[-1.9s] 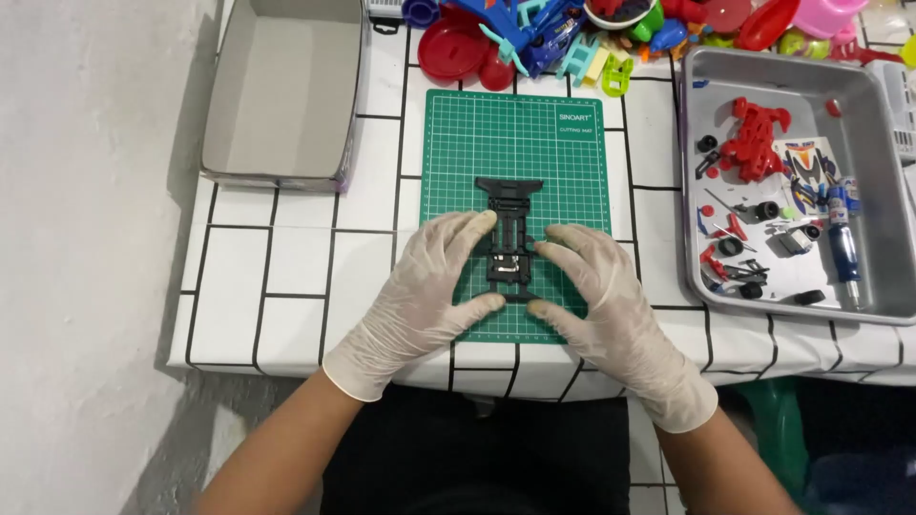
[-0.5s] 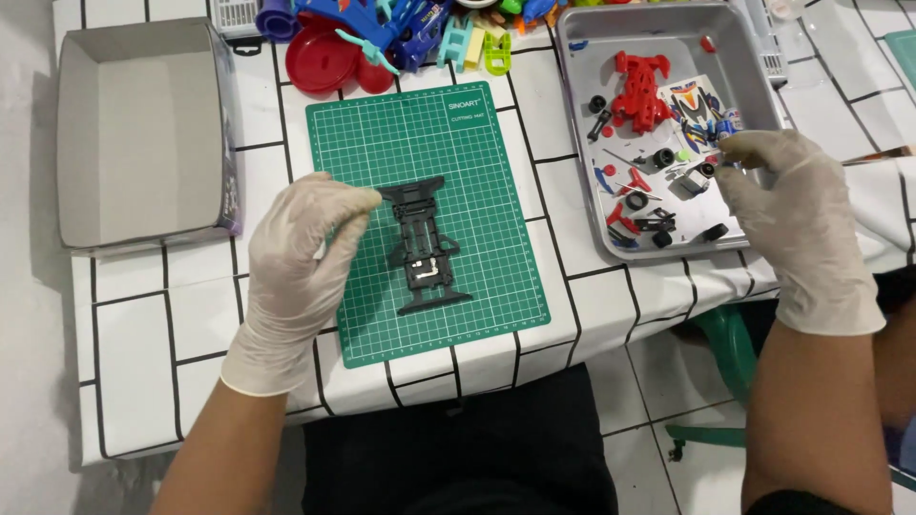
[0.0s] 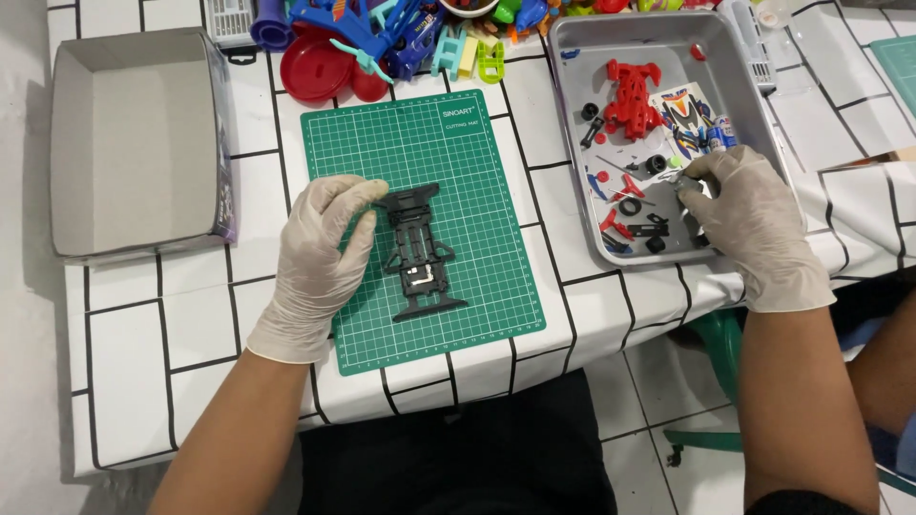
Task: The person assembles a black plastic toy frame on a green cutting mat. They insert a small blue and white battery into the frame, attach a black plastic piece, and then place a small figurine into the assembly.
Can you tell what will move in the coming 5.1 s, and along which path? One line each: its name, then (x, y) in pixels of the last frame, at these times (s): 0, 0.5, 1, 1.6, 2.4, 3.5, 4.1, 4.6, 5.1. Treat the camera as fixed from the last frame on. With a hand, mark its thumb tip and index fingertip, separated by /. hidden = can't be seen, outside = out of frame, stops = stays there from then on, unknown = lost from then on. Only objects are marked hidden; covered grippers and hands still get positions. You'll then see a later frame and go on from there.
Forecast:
small blue and silver motor (battery): (690, 187) (499, 221) (407, 231) (407, 234) (423, 248) (414, 272) stops
left hand: (367, 204)/(379, 184) (404, 236)/(400, 202) (409, 248)/(400, 204) (414, 242)/(405, 217) (396, 282)/(399, 209) (421, 304)/(418, 247) stops
right hand: (685, 189)/(692, 176) (489, 229)/(488, 206) (412, 244)/(422, 218) (415, 254)/(424, 215) (431, 258)/(414, 236) (423, 278)/(408, 265) stops

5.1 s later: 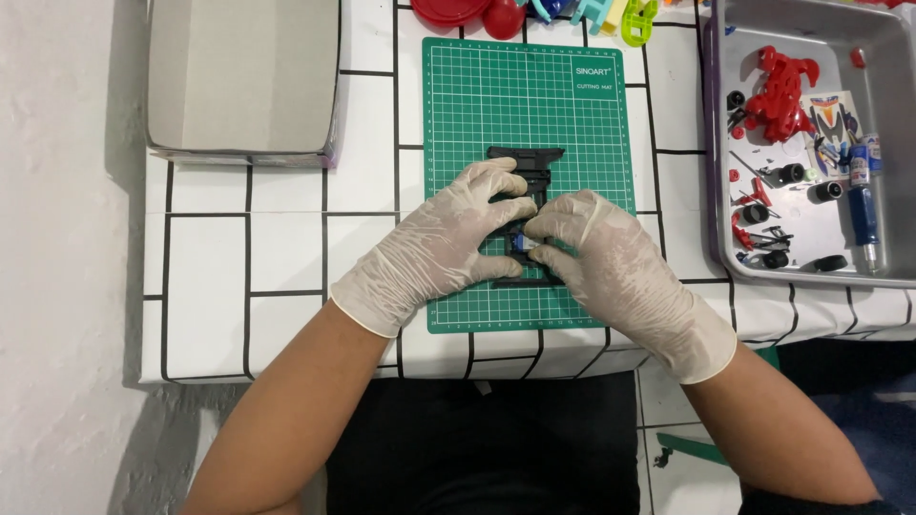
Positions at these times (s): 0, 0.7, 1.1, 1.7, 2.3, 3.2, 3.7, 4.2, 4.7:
small blue and silver motor (battery): (525, 243) (527, 244) (527, 244) (532, 236) (528, 238) (528, 239) (548, 226) (550, 217) (541, 220)
right hand: (534, 249)/(526, 234) (535, 250)/(530, 234) (539, 247)/(527, 231) (563, 225)/(543, 215) (540, 250)/(530, 227) (552, 236)/(555, 236) (575, 233)/(568, 223) (572, 227)/(563, 217) (564, 228)/(551, 215)

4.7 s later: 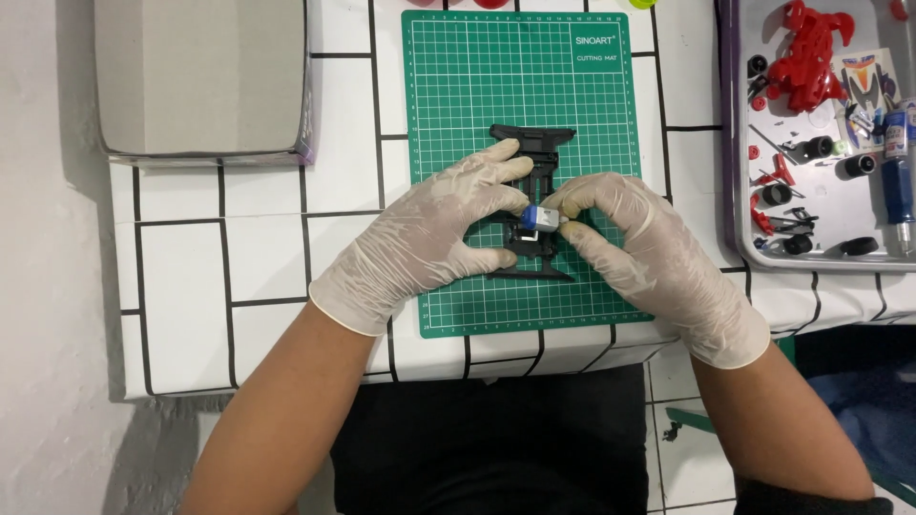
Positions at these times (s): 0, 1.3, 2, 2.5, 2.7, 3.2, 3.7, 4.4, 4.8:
small blue and silver motor (battery): (540, 219) (532, 238) (527, 235) (530, 234) (527, 234) stops
left hand: (513, 262)/(529, 207) (516, 261)/(519, 222) (523, 244)/(521, 221) (514, 264)/(526, 215) stops
right hand: (565, 228)/(550, 213) (559, 239)/(562, 232) (531, 249)/(536, 216) (538, 241)/(536, 218) (534, 240)/(530, 219) (529, 240)/(529, 220) (525, 239)/(523, 222) (526, 239)/(523, 222) (528, 237)/(532, 220)

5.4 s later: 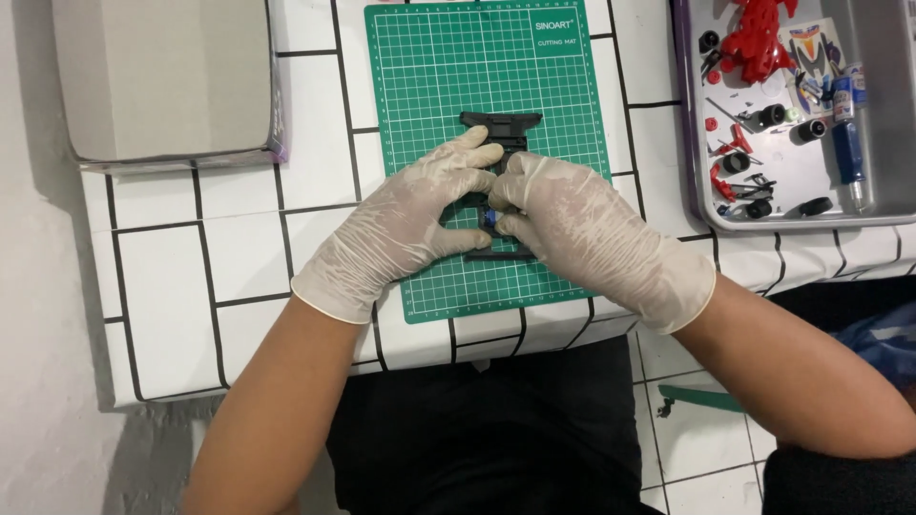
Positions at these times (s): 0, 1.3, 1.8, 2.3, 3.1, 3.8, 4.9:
black plastic toy car chassis: (499, 170) (542, 132) (524, 118) (513, 124) (494, 99) (475, 100) (492, 119)
small blue and silver motor (battery): (494, 219) (527, 182) (500, 173) (494, 176) (489, 153) (480, 164) (492, 175)
left hand: (489, 244)/(508, 179) (536, 228)/(487, 81) (520, 188)/(507, 115) (508, 182)/(494, 103) (473, 135)/(481, 99) (457, 131)/(465, 103) (479, 138)/(486, 118)
right hand: (499, 222)/(496, 205) (542, 217)/(588, 161) (507, 172)/(500, 112) (474, 152)/(457, 135) (491, 167)/(493, 134) (501, 156)/(502, 140) (514, 164)/(511, 159)

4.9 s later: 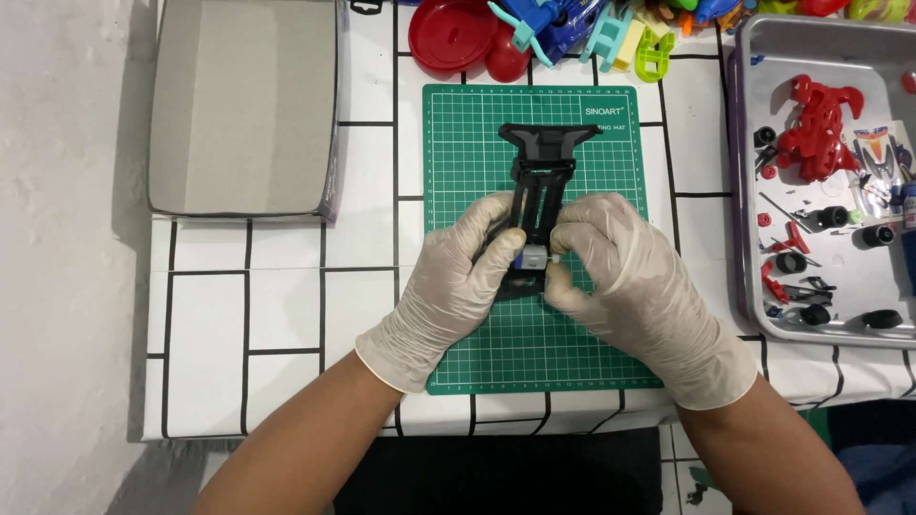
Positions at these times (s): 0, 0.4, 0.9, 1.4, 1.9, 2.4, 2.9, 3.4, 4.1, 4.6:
black plastic toy car chassis: (537, 209) (529, 203) (510, 191) (509, 191) (511, 186) (513, 184) (518, 189) (524, 193) (518, 188) (512, 187)
small blue and silver motor (battery): (531, 257) (521, 253) (608, 244) (575, 250) stops
left hand: (522, 226)/(531, 205) (514, 222)/(524, 193) (481, 206)/(498, 178) (485, 202)/(502, 186) (484, 201)/(509, 189) (488, 200)/(510, 186) (498, 208)/(510, 178) (499, 216)/(510, 181) (488, 204)/(506, 177) (486, 204)/(498, 171)
right hand: (554, 248)/(552, 246) (554, 250)/(556, 240) (633, 250)/(637, 249) (613, 244)/(599, 212) (517, 234)/(491, 200) (518, 229)/(500, 197) (512, 215)/(520, 204) (515, 220)/(523, 212) (523, 234)/(520, 216) (519, 247)/(510, 224)

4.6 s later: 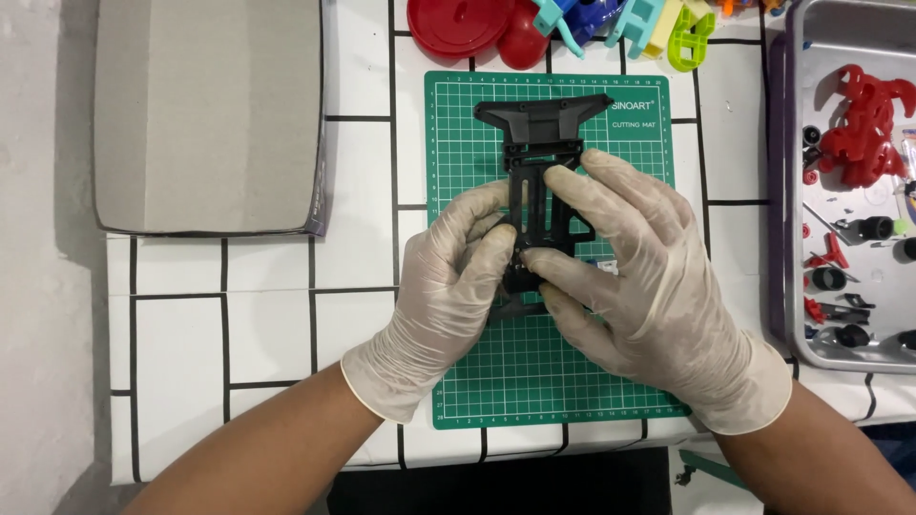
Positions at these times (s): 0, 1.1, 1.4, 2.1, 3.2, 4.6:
black plastic toy car chassis: (540, 209) (535, 203) (536, 204) (523, 193) (532, 197) (537, 199)
small blue and silver motor (battery): (605, 267) (605, 267) (604, 266) (602, 264) (535, 252) (530, 246)
left hand: (511, 232)/(521, 187) (500, 225)/(518, 185) (501, 224)/(521, 185) (494, 209)/(506, 171) (513, 214)/(527, 190) (518, 217)/(534, 189)
right hand: (544, 276)/(537, 254) (540, 299)/(559, 233) (536, 295)/(545, 240) (602, 282)/(594, 252) (538, 254)/(548, 235) (537, 252)/(537, 229)

